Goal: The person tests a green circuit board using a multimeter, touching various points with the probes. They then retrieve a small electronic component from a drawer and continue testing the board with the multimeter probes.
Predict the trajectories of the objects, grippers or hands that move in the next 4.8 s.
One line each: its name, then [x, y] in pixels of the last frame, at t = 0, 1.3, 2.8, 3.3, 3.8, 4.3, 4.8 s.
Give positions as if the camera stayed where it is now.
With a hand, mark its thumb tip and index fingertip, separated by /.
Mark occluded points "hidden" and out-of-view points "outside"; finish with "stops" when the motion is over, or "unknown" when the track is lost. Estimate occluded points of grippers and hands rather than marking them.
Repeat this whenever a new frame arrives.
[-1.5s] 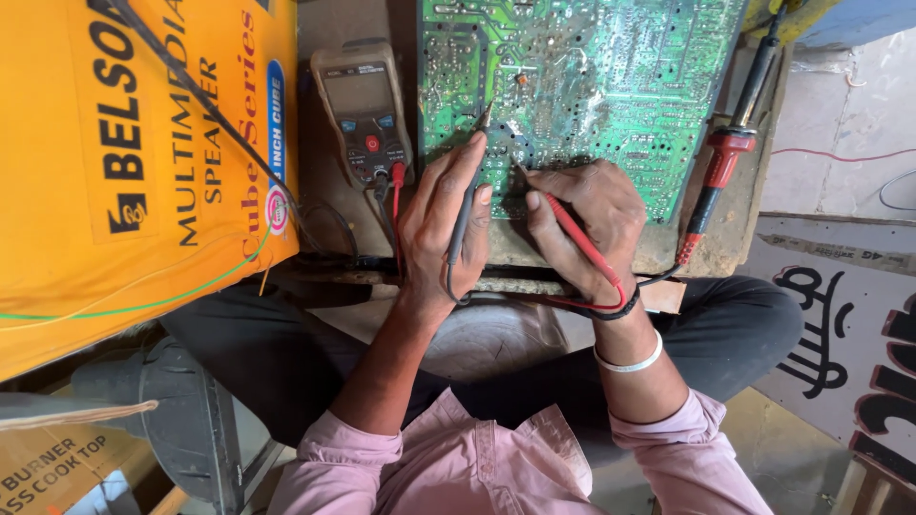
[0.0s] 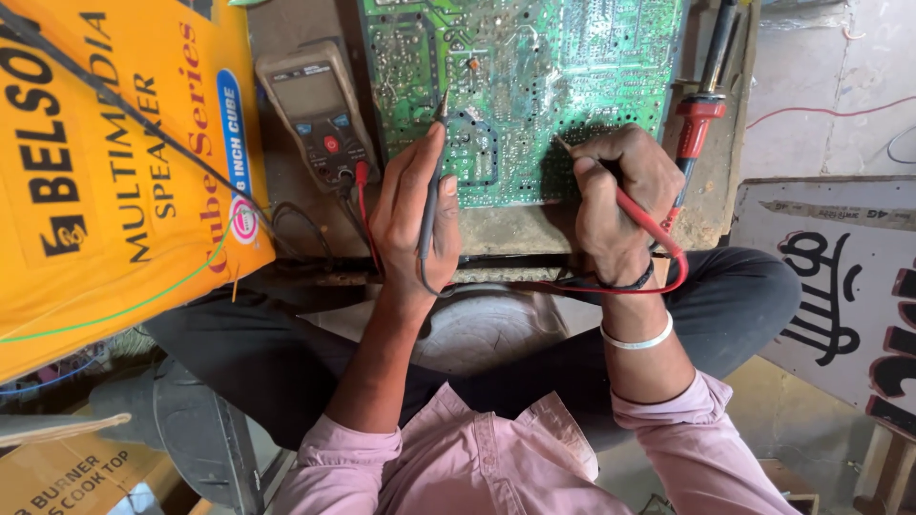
red multimeter probe: [633, 209] [589, 223] [594, 145] [589, 139] [542, 141] [536, 138] [533, 135]
right hand: [594, 159]/[592, 157] [539, 191]/[539, 186] [575, 131]/[598, 113] [604, 172]/[586, 134] [531, 161]/[537, 129] stops

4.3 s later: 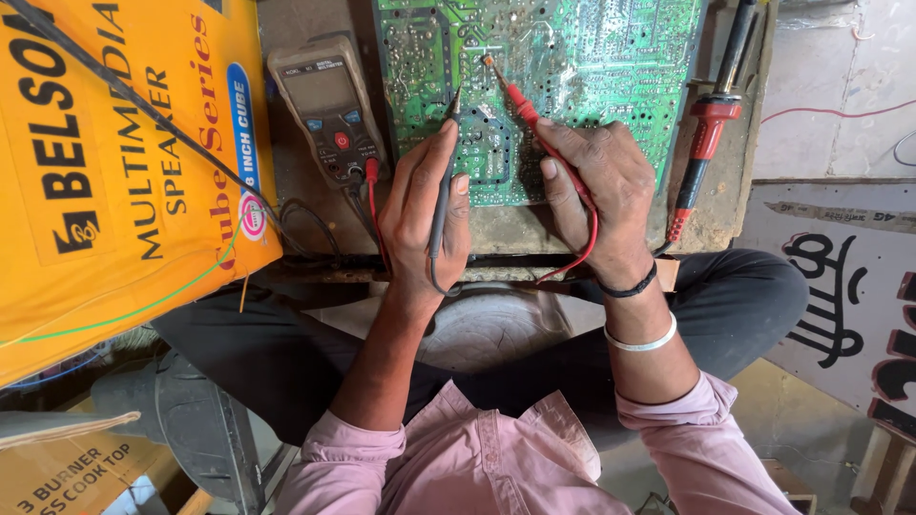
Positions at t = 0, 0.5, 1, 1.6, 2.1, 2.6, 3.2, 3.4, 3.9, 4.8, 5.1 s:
red multimeter probe: [548, 140] [546, 137] [540, 136] [541, 135] [539, 134] [536, 137] [552, 154] [553, 159] [553, 164] [561, 158] [618, 129]
right hand: [543, 158]/[546, 123] [542, 158]/[547, 125] [539, 159]/[542, 127] [539, 157]/[540, 123] [537, 157]/[539, 121] [536, 161]/[534, 128] [542, 163]/[550, 139] [540, 167]/[549, 148] [540, 168]/[548, 149] [544, 161]/[556, 147] [603, 130]/[625, 115]

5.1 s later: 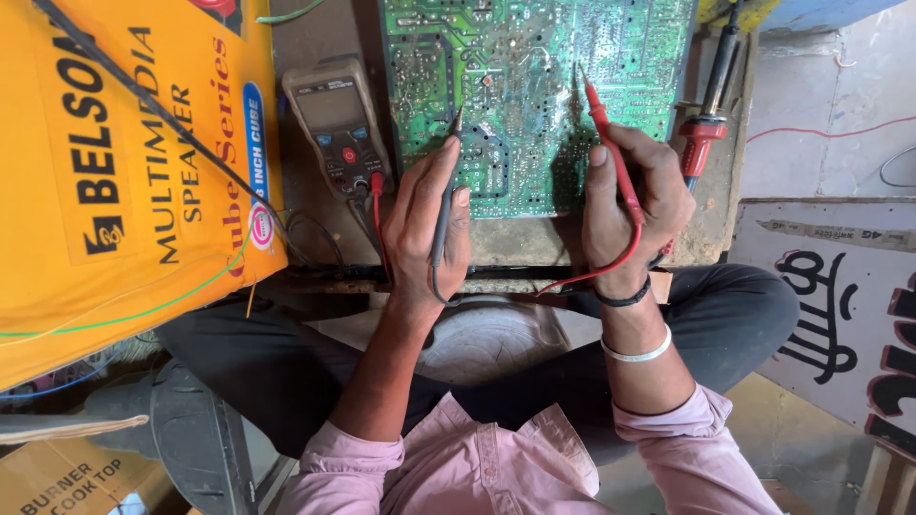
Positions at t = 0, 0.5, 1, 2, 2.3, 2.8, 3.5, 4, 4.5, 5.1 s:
red multimeter probe: [611, 147] [619, 148] [610, 146] [594, 147] [601, 136] [588, 135] [554, 127] [556, 131] [611, 181] [620, 225]
right hand: [596, 148]/[617, 134] [625, 149]/[624, 133] [616, 149]/[613, 131] [584, 147]/[593, 116] [591, 142]/[603, 113] [581, 160]/[596, 114] [554, 162]/[554, 123] [557, 162]/[559, 125] [603, 167]/[629, 167] [577, 183]/[570, 173]

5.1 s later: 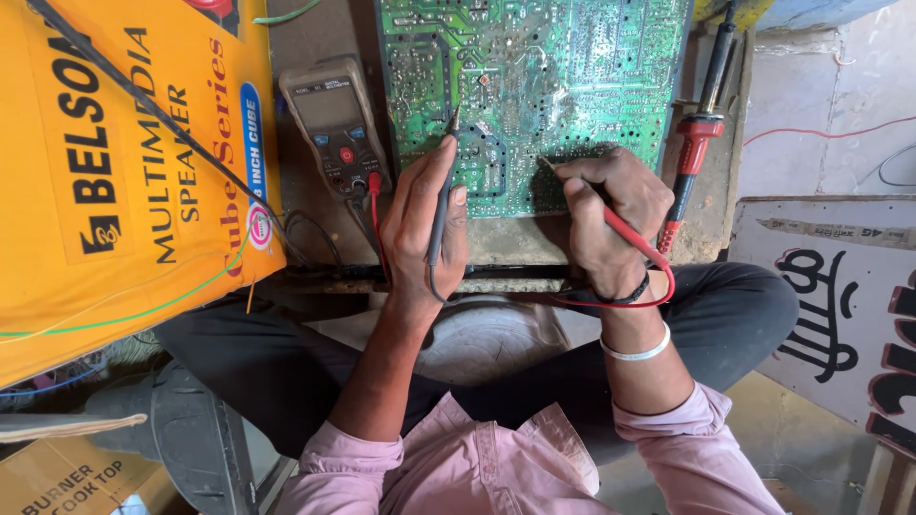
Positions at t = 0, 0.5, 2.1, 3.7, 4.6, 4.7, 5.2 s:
red multimeter probe: [618, 223] [613, 225] [583, 209] [576, 293] [596, 282] [597, 280] [600, 274]
black multimeter probe: [441, 205] [439, 203] [423, 164] hidden [471, 243] [474, 243] [451, 245]
left hand: [459, 186]/[448, 143] [458, 187]/[450, 143] [448, 152]/[429, 117] [597, 260]/[580, 218] [484, 256]/[484, 199] [486, 256]/[484, 198] [460, 250]/[475, 201]
right hand: [576, 182]/[568, 171] [571, 178]/[567, 170] [554, 170]/[559, 157] [537, 259]/[549, 233] [562, 243]/[560, 234] [562, 239]/[560, 230] [564, 233]/[565, 226]

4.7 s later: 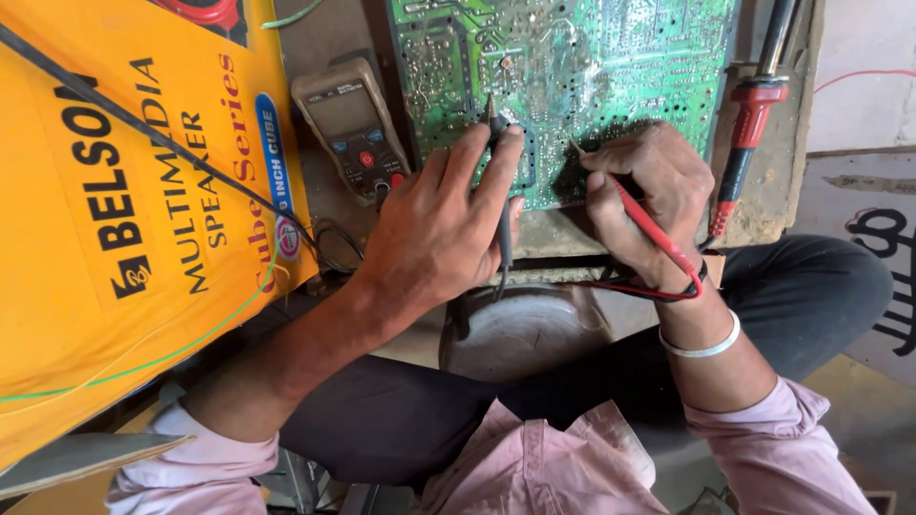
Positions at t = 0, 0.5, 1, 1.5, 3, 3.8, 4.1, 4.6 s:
red multimeter probe: [644, 220] [647, 211] [643, 182] [590, 190] [602, 258] [622, 251] [625, 249] [609, 242]
black multimeter probe: [501, 186] [476, 187] [504, 214] [494, 213] [513, 257] [522, 254] [524, 250] [516, 245]
left hand: [514, 200]/[509, 132] [485, 197]/[499, 137] [520, 222]/[528, 196] [512, 218]/[519, 190] [523, 219]/[531, 199] stops
right hand: [601, 177]/[599, 167] [603, 170]/[604, 162] [599, 155]/[602, 148] [550, 181]/[548, 161] [554, 196]/[551, 182] [559, 197]/[555, 175] [559, 198]/[556, 172] [553, 191]/[552, 173]

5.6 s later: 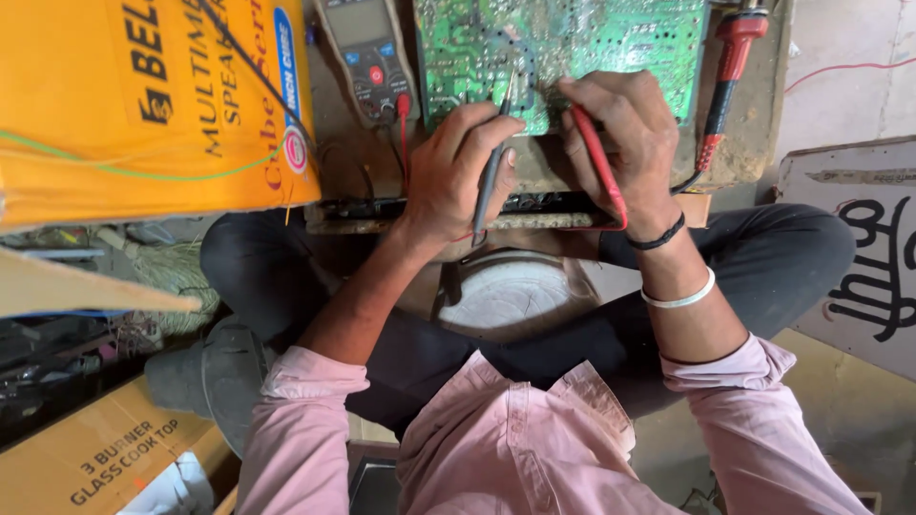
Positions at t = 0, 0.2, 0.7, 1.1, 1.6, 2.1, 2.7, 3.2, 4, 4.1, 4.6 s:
grey digital multimeter: [369, 54] [369, 54] [369, 54] [369, 54] [369, 54] [382, 81] [373, 73] [363, 107] [464, 265] [482, 274] [539, 329]
red multimeter probe: [594, 147] [589, 164] [578, 236] [518, 337] [490, 328] [490, 328] [490, 328] [490, 328] hidden hidden hidden
black multimeter probe: [491, 166] [455, 181] [308, 284] [485, 322] [483, 279] [483, 279] hidden hidden hidden hidden hidden
wooden drawer of parts: [494, 215] [494, 215] [494, 215] [494, 215] [463, 217] [464, 223] [467, 235] [469, 251] [426, 262] stops
left hand: [510, 149]/[512, 120] [483, 152]/[476, 126] [333, 233]/[309, 223] [484, 301]/[499, 275] [447, 263]/[458, 238] [452, 96]/[323, 51] [403, 79]/[334, 40] [408, 103]/[328, 69] [463, 307]/[487, 217] [490, 321]/[496, 234] [529, 374]/[527, 296]
right hand: [572, 113]/[570, 85] [571, 112]/[571, 87] [562, 183]/[560, 167] [508, 324]/[502, 312] [531, 255]/[524, 235] [495, 245]/[508, 228] [500, 282]/[514, 269] [503, 315]/[513, 293] [519, 303]/[524, 287] [521, 303]/[522, 289] [552, 342]/[547, 325]

